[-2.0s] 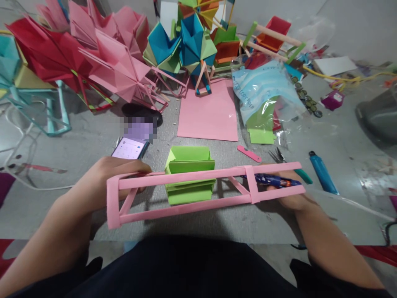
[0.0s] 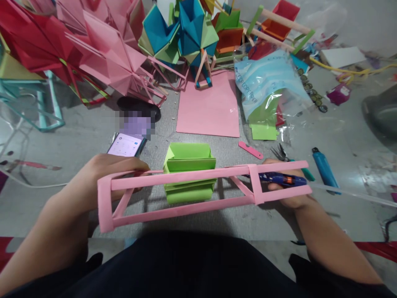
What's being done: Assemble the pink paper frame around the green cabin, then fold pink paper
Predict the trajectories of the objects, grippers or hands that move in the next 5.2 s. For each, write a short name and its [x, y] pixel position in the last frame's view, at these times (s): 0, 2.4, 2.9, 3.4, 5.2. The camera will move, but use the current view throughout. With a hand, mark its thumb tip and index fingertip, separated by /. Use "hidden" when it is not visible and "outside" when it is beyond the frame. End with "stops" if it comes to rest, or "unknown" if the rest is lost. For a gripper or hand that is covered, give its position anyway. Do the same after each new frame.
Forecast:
pink paper frame with green paper wheel: [195, 177] [183, 153] [199, 155] [213, 159] hidden
dark blue hot glue gun: [282, 179] [302, 177] [361, 184] [359, 190] [359, 190]
left hand: [142, 176]/[146, 178] [146, 167]/[141, 169] [161, 181]/[156, 180] [176, 188]/[168, 191] unknown
right hand: [265, 186]/[265, 184] [279, 183]/[269, 174] [337, 182]/[343, 183] unknown

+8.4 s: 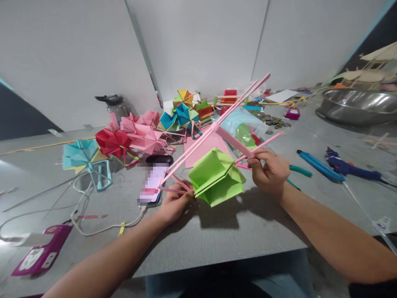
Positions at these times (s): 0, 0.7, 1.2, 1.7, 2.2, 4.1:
left hand: [198, 191]/[192, 194] [197, 192]/[193, 196] [196, 192]/[189, 204] [193, 195]/[187, 203] [193, 191]/[193, 196] [196, 193]/[193, 196]
right hand: [246, 160]/[246, 163] [248, 158]/[244, 161] [249, 161]/[245, 166] [249, 166]/[247, 167] [252, 159]/[261, 162] [248, 163]/[263, 170]

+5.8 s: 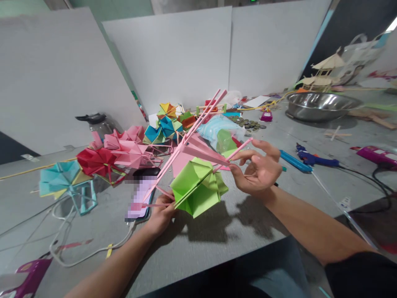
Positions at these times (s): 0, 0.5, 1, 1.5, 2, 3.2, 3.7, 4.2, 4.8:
pink paper frame with green paper wheel: [198, 177] [198, 178] [198, 177] [198, 177] [197, 177] [197, 188] [196, 188] [195, 191] [187, 173]
right hand: [226, 165]/[244, 155] [228, 164]/[252, 157] [230, 165]/[254, 159] [231, 166]/[262, 161] [231, 165]/[257, 147] [226, 170]/[236, 158] [228, 174]/[227, 171] [227, 169]/[226, 169] [215, 163]/[220, 168]

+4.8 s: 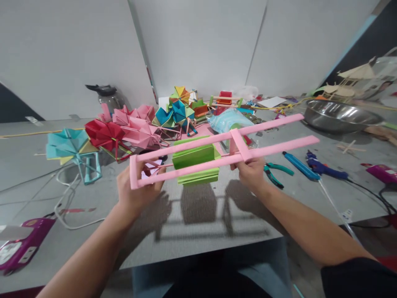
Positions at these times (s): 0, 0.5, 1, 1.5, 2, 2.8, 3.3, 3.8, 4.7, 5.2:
pink paper frame with green paper wheel: [198, 160] [201, 149] [202, 151] [196, 156] [195, 157] [196, 157] [199, 159] [202, 159] [203, 161] [195, 168]
left hand: [165, 170]/[158, 166] [163, 167]/[148, 154] [168, 171]/[154, 160] [153, 163]/[162, 170] [151, 161]/[159, 169] [160, 163]/[163, 170] [163, 159]/[167, 166] [159, 158]/[154, 166] [152, 174]/[153, 162] unknown
right hand: [229, 154]/[232, 160] [227, 152]/[228, 157] [223, 153]/[225, 158] [220, 155]/[222, 157] [219, 158]/[229, 146] [220, 157]/[230, 150] [224, 151]/[234, 148] [238, 143]/[241, 145] [236, 145]/[236, 146] [228, 157]/[228, 153]

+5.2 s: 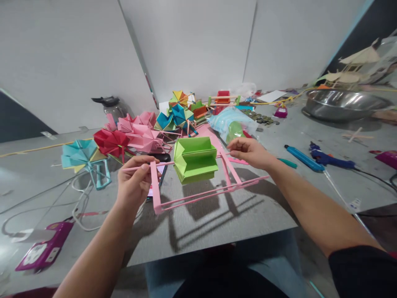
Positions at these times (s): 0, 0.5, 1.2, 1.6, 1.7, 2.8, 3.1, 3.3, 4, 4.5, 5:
pink paper frame with green paper wheel: [197, 167] [197, 156] [198, 149] [196, 148] [196, 148] [198, 149] [195, 152] [196, 153] [196, 151] [195, 152] [195, 154]
right hand: [227, 154]/[228, 150] [226, 149]/[230, 148] [227, 145]/[233, 145] [229, 145]/[227, 148] [225, 151]/[225, 151] [227, 150]/[226, 150] [224, 152]/[223, 153] [224, 152]/[222, 152] [229, 147]/[226, 152] stops

